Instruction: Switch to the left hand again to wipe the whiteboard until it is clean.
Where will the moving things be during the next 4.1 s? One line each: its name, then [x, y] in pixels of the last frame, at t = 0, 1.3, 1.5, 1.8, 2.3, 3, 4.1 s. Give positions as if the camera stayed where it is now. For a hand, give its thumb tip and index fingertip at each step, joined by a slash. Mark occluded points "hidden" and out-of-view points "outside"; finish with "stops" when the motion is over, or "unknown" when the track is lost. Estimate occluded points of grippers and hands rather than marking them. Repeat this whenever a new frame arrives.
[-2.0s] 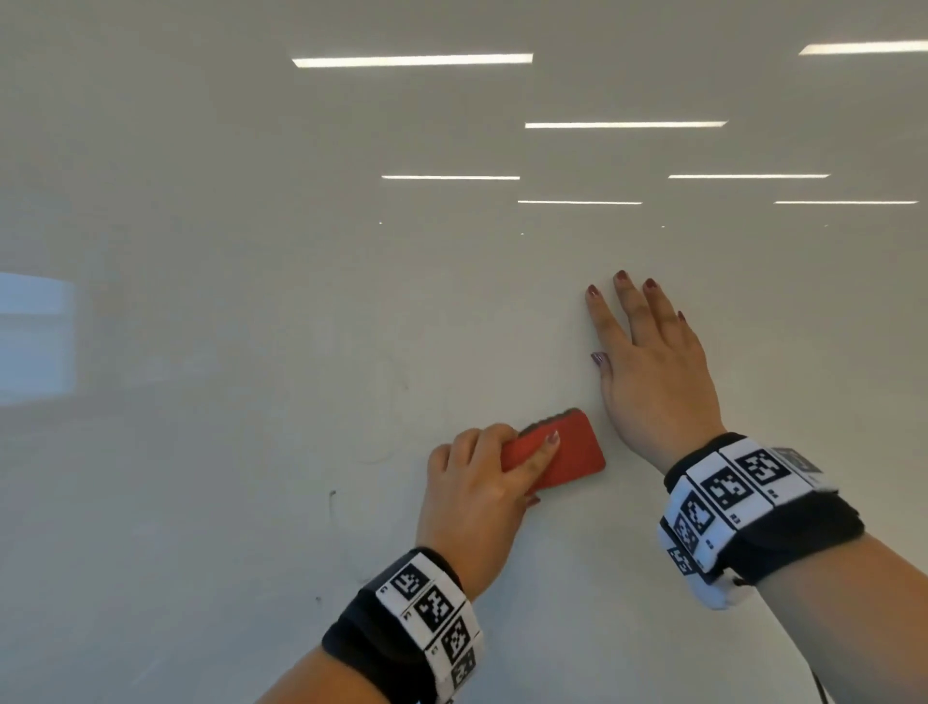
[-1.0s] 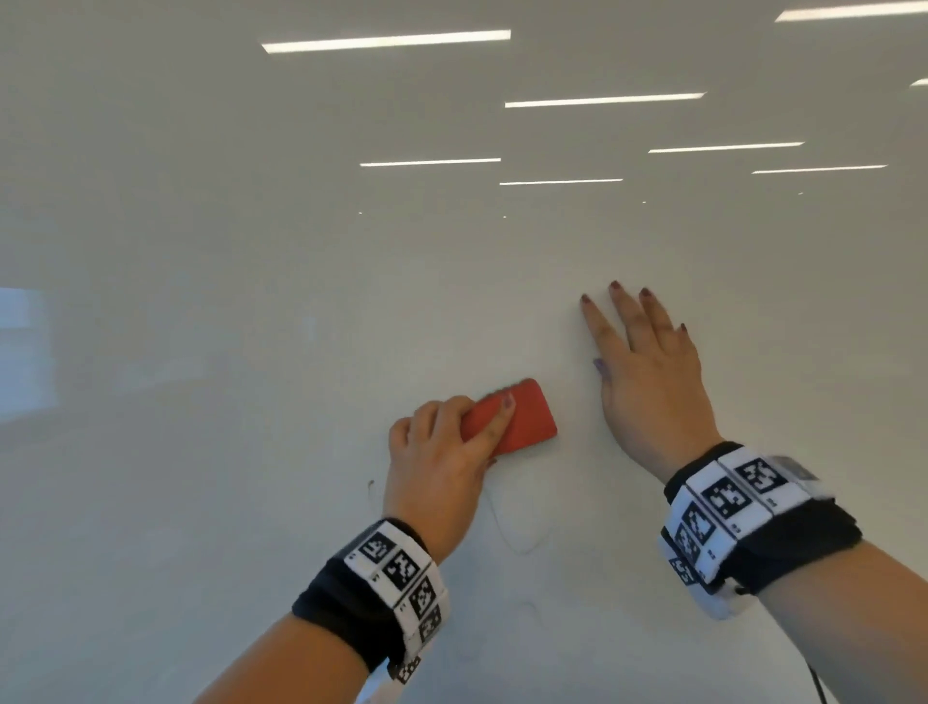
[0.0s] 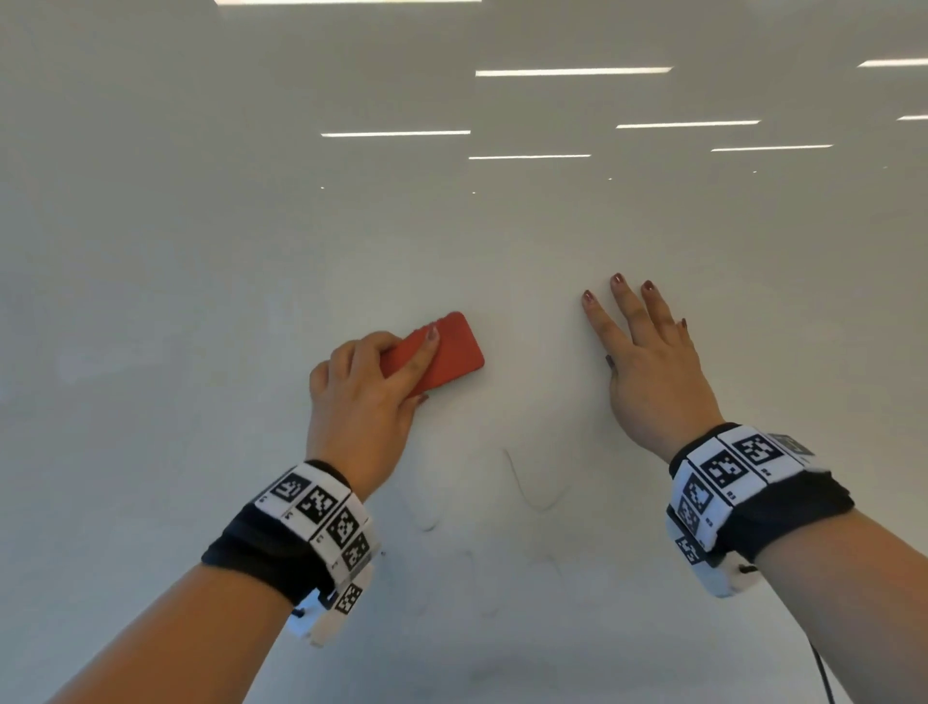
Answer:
red board eraser: [431, 356] [473, 525] [391, 451] [398, 441] [443, 590] [473, 450] [603, 510]
left hand: [420, 395]/[426, 333] [459, 557]/[474, 509] [388, 488]/[382, 433] [391, 477]/[390, 424] [425, 630]/[449, 581] [479, 497]/[467, 435] [588, 550]/[607, 496]
right hand: [626, 359]/[596, 288] [605, 434]/[574, 367] [604, 433]/[574, 367] [602, 437]/[574, 368] [592, 430]/[576, 368] [597, 434]/[576, 369] [657, 435]/[636, 372]

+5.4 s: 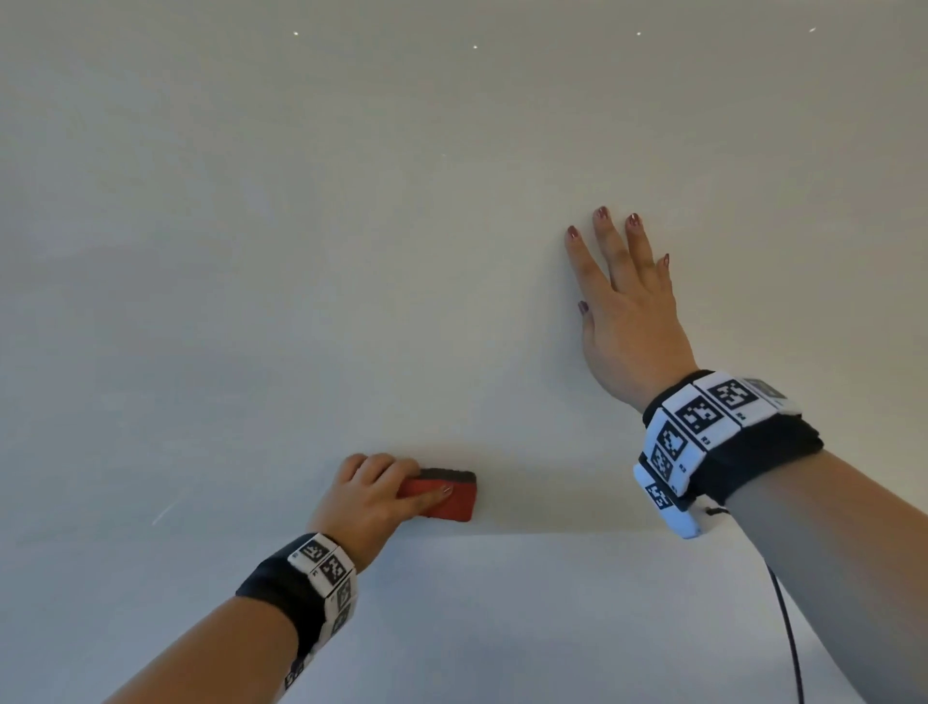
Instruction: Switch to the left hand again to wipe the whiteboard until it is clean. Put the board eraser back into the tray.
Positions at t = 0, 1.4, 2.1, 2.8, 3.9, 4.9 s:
red board eraser: [435, 495] [434, 403] [422, 327] [730, 567] outside outside
left hand: [399, 516]/[444, 487] [412, 439]/[438, 393] [413, 372]/[418, 300] [738, 613]/[723, 518] outside outside
right hand: [594, 299]/[580, 229] [589, 304]/[582, 230] [592, 317]/[587, 249] [741, 640]/[707, 500] outside outside

